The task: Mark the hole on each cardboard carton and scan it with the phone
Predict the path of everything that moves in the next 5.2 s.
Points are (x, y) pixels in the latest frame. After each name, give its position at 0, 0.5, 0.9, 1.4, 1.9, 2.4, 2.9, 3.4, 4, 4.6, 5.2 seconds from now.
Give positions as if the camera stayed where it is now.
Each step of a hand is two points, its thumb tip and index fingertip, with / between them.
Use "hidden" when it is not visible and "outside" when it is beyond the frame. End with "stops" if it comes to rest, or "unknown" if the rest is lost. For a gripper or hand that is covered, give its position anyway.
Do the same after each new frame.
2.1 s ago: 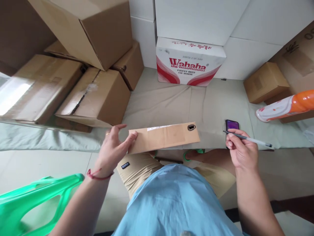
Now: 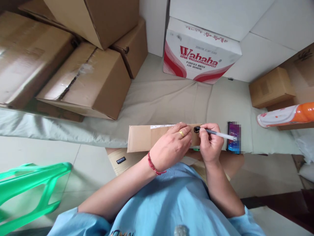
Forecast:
slim cardboard carton with white label: (159, 137) (159, 137) (159, 137) (159, 137) (159, 137) (159, 137) (159, 137) (160, 136) (177, 141) (176, 140) (176, 137)
pen with black tip: (218, 134) (219, 135) (220, 136) (227, 134) (226, 134) (224, 133) (235, 138) (212, 130) stops
black smartphone: (234, 138) (234, 138) (234, 138) (234, 138) (234, 138) (234, 138) (234, 138) (234, 138) (235, 136) (235, 148) (222, 145)
left hand: (193, 139)/(194, 138) (193, 139)/(193, 139) (193, 139)/(193, 139) (193, 139)/(193, 138) (193, 139)/(193, 138) (193, 139)/(193, 140) (193, 141)/(193, 139) (193, 147)/(194, 138) (171, 143)/(172, 134) (160, 153)/(159, 135) (162, 150)/(161, 132)
right hand: (202, 128)/(200, 129) (203, 131)/(201, 134) (204, 131)/(202, 134) (210, 130)/(208, 132) (211, 128)/(209, 130) (209, 127)/(207, 129) (218, 128)/(216, 128) (216, 133)/(217, 125) (224, 139)/(239, 141) (226, 148)/(235, 146) (206, 148)/(224, 136)

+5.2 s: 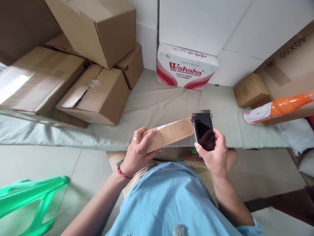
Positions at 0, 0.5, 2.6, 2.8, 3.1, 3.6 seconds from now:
slim cardboard carton with white label: (170, 134) (170, 135) (238, 93) stops
black smartphone: (204, 133) (200, 132) (224, 132) stops
taped cardboard carton with torn corner: (96, 94) (96, 94) (96, 94) (96, 94) (104, 91) (141, 127)
tall cardboard carton with corner hole: (97, 29) (97, 29) (97, 29) (97, 29) (97, 29) (139, 48)
left hand: (159, 147)/(157, 131) (158, 147)/(156, 131) (112, 132)/(80, 131) (114, 116)/(55, 101) (125, 112)/(114, 101) (127, 131)/(112, 124)
right hand: (196, 142)/(211, 131) (192, 142)/(208, 131) (234, 102)/(239, 96) (221, 127)/(221, 124) (229, 142)/(227, 141) (221, 139)/(220, 138)

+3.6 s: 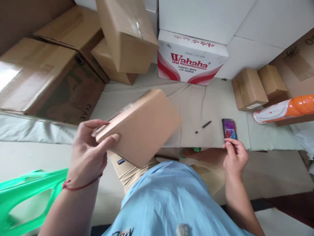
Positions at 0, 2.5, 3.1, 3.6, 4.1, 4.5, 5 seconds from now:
taped cardboard carton with torn corner: (139, 128) (171, 142) (174, 144) (181, 143) (184, 142) (183, 146) (176, 136)
tall cardboard carton with corner hole: (129, 34) (154, 70) stops
left hand: (121, 134)/(106, 125) (135, 121)/(147, 121) (139, 118)/(149, 123) (140, 141)/(145, 125) (137, 128)/(145, 119) (150, 125)/(158, 126) (133, 130)/(140, 122)
right hand: (226, 141)/(226, 140) (217, 150)/(201, 135) (202, 152)/(202, 141) (217, 142)/(207, 139) unknown

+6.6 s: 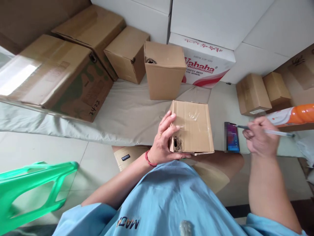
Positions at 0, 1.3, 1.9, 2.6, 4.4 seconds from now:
pen with black tip: hidden (209, 132) (214, 131) (258, 122) hidden
black smartphone: (232, 138) hidden hidden hidden (210, 155)
taped cardboard carton with torn corner: (191, 128) (191, 121) (192, 123) (193, 125) (191, 118)

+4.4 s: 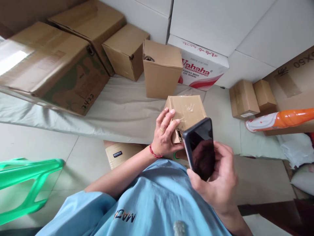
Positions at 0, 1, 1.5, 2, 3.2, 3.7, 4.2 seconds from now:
black smartphone: (200, 149) (231, 137) (221, 134) (216, 132) stops
taped cardboard carton with torn corner: (185, 117) (188, 119) (187, 120) (191, 120) (236, 99) (233, 93) (233, 93)
tall cardboard carton with corner hole: (162, 69) (162, 69) (162, 69) (162, 69) (162, 69) (162, 69) (166, 80)
left hand: (185, 143)/(180, 122) (186, 147)/(178, 124) (160, 132)/(155, 120) (165, 121)/(168, 121) (157, 131)/(159, 133) (152, 122)/(154, 122) (159, 116)/(151, 95)
right hand: (184, 168)/(207, 143) (216, 140)/(238, 138) (214, 135)/(225, 134) (178, 146)/(198, 128) (238, 101)/(248, 95) (217, 82)/(224, 75) (174, 107)/(177, 99)

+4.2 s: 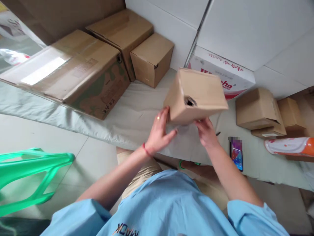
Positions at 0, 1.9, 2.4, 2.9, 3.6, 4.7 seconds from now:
tall cardboard carton with corner hole: (195, 96) (215, 145) (205, 166) (210, 152) (208, 143) (222, 161)
left hand: (178, 129)/(173, 106) (177, 143)/(173, 129) unknown
right hand: (194, 121)/(196, 111) (235, 160)/(231, 156) (218, 201)/(230, 181) (239, 170)/(244, 155) (243, 163)/(231, 156) (210, 177)/(215, 166)

